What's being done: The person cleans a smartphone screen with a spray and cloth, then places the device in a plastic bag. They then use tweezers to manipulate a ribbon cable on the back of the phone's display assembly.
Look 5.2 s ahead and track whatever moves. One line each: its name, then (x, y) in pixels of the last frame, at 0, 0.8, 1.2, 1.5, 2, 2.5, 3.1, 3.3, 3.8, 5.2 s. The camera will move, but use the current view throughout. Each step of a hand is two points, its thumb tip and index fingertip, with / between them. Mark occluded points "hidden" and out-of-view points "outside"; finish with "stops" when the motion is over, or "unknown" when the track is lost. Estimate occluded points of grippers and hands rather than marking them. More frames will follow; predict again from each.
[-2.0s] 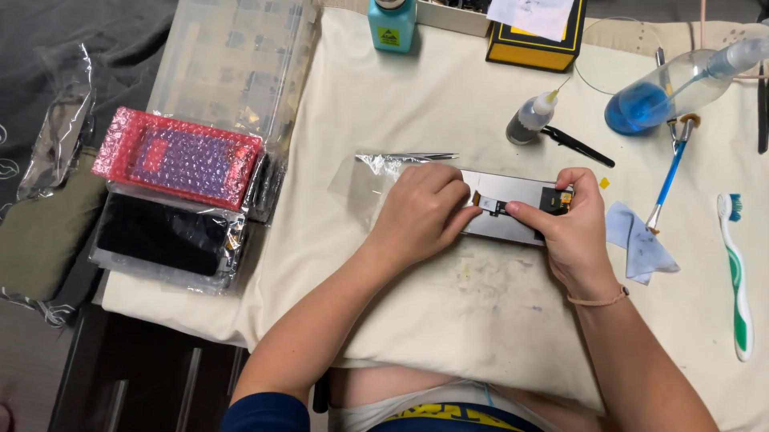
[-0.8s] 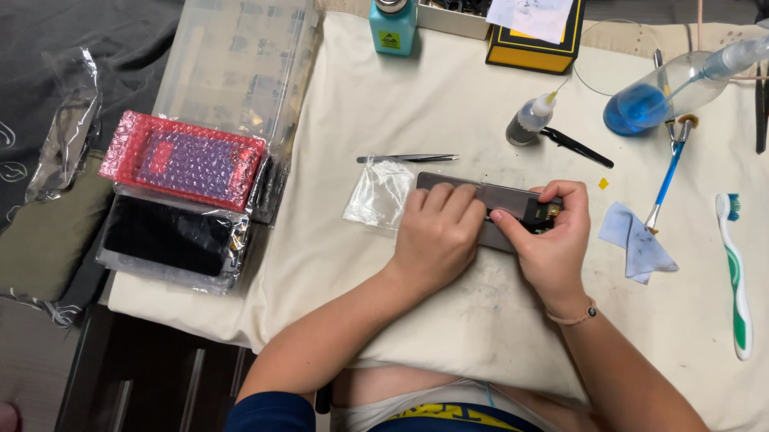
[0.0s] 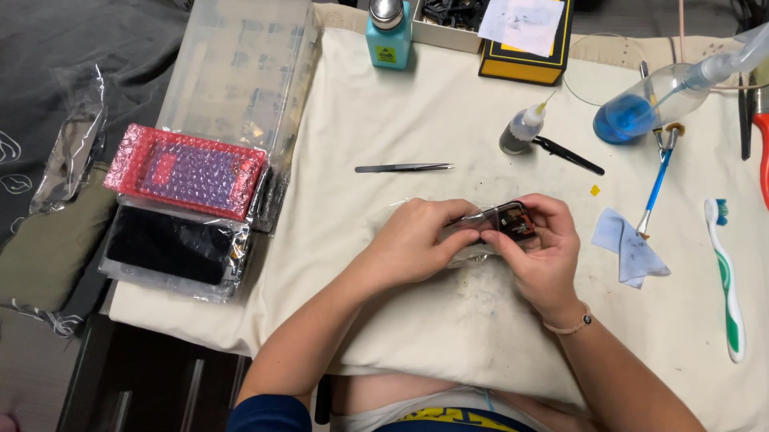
phone display with short dark flex cable: (484, 223) (458, 197) (447, 214) (453, 212) (454, 204) (458, 210) (418, 218) (262, 258) (159, 252) (219, 235)
clear plastic bag: (439, 230) (455, 198) (450, 215) (458, 192) (459, 205) (459, 214) (424, 219) (268, 255) (163, 255) (220, 238)
left hand: (476, 236)/(476, 222) (418, 196)/(418, 186) (405, 202)/(404, 197) (430, 210)/(431, 143) (422, 180)/(437, 164) (411, 203)/(431, 201) (391, 228)/(394, 223) (232, 288)/(241, 279) (182, 291)/(185, 270) (251, 245)/(194, 211)
right hand: (490, 233)/(527, 202) (527, 176)/(511, 169) (461, 239)/(454, 199) (478, 185)/(481, 172) (501, 181)/(509, 164) (513, 190)/(505, 204) (487, 221)/(497, 220) (508, 191)/(508, 195) (506, 179)/(494, 185) outside

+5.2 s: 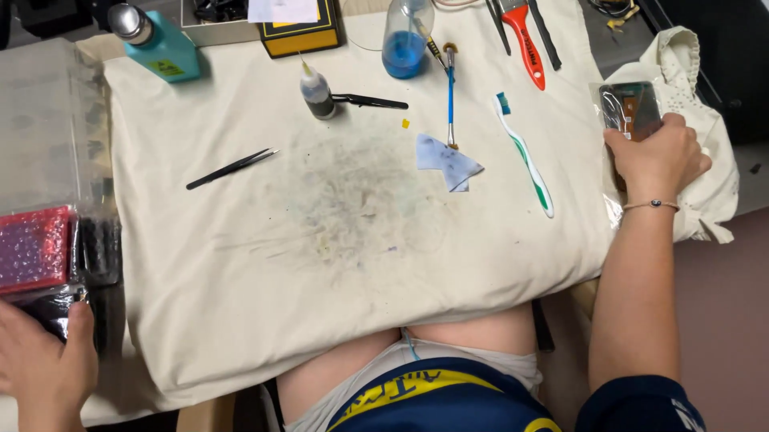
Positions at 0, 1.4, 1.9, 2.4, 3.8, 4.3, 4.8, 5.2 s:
phone display with short dark flex cable: (46, 312) outside stops
clear plastic bag: (50, 314) outside stops
phone display with orange ribbon cable: (632, 124) (327, 199) (336, 174) (321, 167) (325, 202) stops
clear plastic bag: (627, 144) (295, 169) hidden hidden hidden hidden hidden hidden
straight dark tweezers: (232, 169) (232, 169) (232, 169) (232, 169) (256, 207) (254, 219) stops
black curved-tip tweezers: (370, 102) (370, 102) (370, 102) (370, 102) (364, 104) (341, 199) (350, 201) (340, 203)
left hand: (83, 308)/outside (287, 223)/(265, 239) (320, 234)/(307, 239) (321, 235)/(306, 187) (252, 217)/(262, 191) (265, 217)/(275, 214) stops
right hand: (609, 134)/(649, 137) (319, 175)/(323, 168) unknown

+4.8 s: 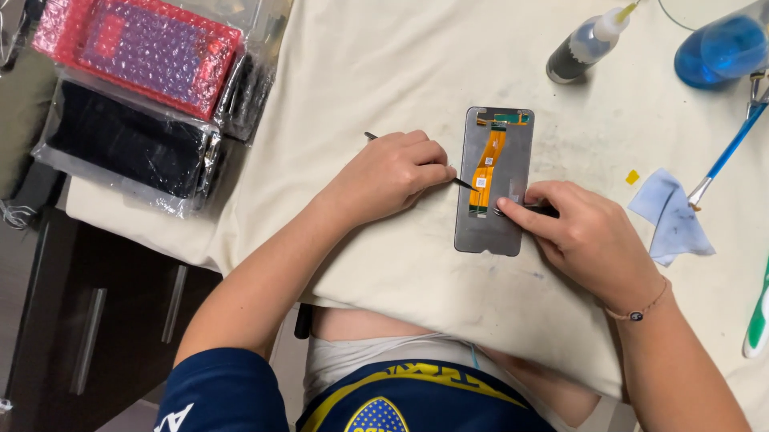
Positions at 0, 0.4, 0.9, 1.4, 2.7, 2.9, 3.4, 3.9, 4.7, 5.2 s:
straight dark tweezers: (425, 163) (420, 163) (418, 162) (441, 170) (448, 180) stops
black curved-tip tweezers: (543, 210) (528, 207) (530, 200) (550, 208) (554, 208) (545, 195) (539, 194) (539, 192) (544, 198) (588, 192)
left hand: (437, 168)/(450, 173) (433, 166)/(447, 173) (435, 165)/(447, 172) (445, 172)/(451, 179) (464, 185)/(441, 196) (463, 184)/(443, 190) stops
right hand: (538, 211)/(499, 204) (527, 207)/(497, 199) (524, 202)/(501, 195) (525, 195)/(514, 185) (535, 204)/(523, 188) (516, 183)/(508, 174) (513, 180)/(505, 175) (512, 181)/(503, 177) (516, 183)/(509, 178) (566, 168)/(564, 159)

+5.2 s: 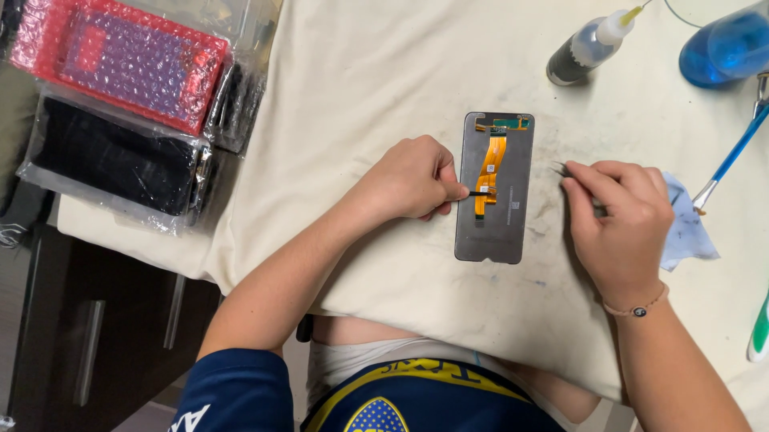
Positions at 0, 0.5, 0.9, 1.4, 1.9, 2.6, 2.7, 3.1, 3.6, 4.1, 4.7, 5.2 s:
black curved-tip tweezers: (597, 206) (553, 212) (553, 216) (551, 216) (548, 217) (572, 212) (549, 216) (550, 216) (543, 207) (552, 212) (601, 220) (534, 219)
right hand: (571, 175)/(570, 167) (520, 193)/(513, 186) (520, 192)/(516, 186) (520, 191)/(513, 186) (516, 192)/(509, 186) (541, 188)/(535, 181) (518, 191)/(513, 188) (519, 189)/(514, 188) (517, 191)/(508, 189) (530, 193)/(519, 192) (577, 190)/(569, 185) (508, 221)/(491, 216)

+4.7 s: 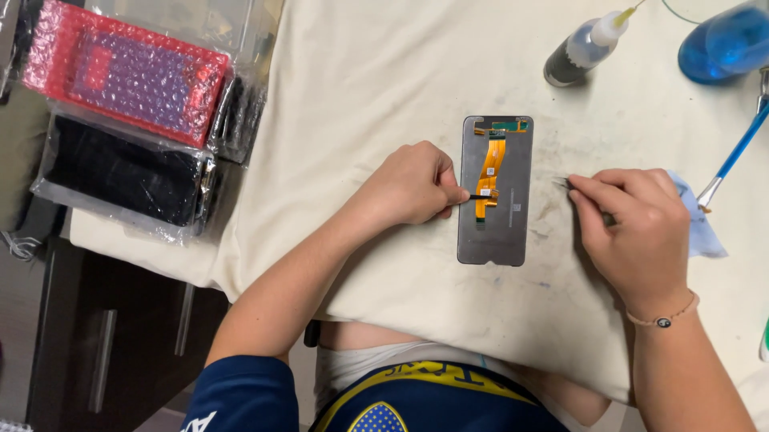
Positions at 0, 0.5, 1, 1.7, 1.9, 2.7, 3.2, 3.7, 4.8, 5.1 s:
straight dark tweezers: (454, 196) (455, 194) (445, 181) (450, 196) (448, 195) stops
black curved-tip tweezers: (606, 216) (536, 218) (545, 222) (549, 218) (550, 219) (549, 218) (540, 201) (539, 206) (540, 208) (543, 211)
left hand: (465, 196)/(446, 210) (466, 194)/(446, 205) (455, 181)/(433, 192) (458, 199)/(452, 207) (457, 198)/(449, 206) (451, 194)/(441, 202) (455, 191)/(442, 200) (447, 193)/(443, 199) stops
right hand: (580, 187)/(572, 183) (511, 220)/(493, 217) (511, 205)/(504, 203) (514, 203)/(507, 199) (515, 204)/(508, 200) (512, 209)/(501, 202) (504, 184)/(493, 181) (502, 184)/(497, 185) (506, 185)/(501, 186) (509, 185)/(503, 186)

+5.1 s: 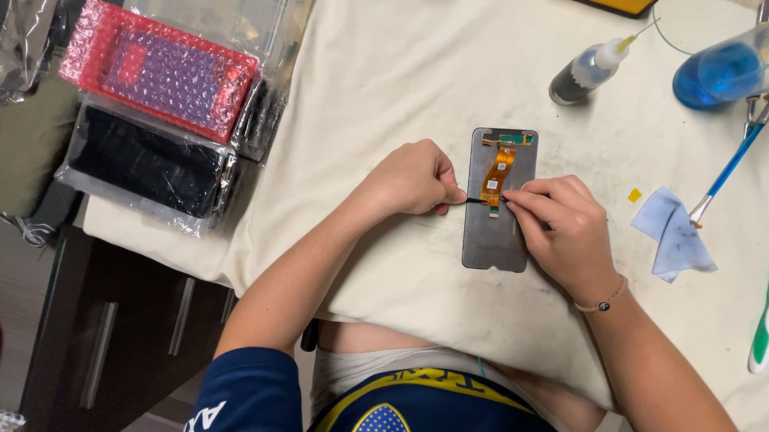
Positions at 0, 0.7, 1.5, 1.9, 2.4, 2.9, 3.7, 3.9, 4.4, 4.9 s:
black curved-tip tweezers: (544, 221) (596, 204) (545, 220) (545, 220) (542, 221) (543, 222) (598, 199) (545, 216) (537, 218) (538, 220)
right hand: (513, 195)/(507, 196) (573, 181)/(566, 176) (512, 198)/(508, 193) (515, 197)/(509, 194) (516, 198)/(509, 195) (514, 197)/(508, 194) (574, 180)/(570, 174) (518, 195)/(510, 193) (510, 197)/(504, 195) (509, 198)/(503, 197)

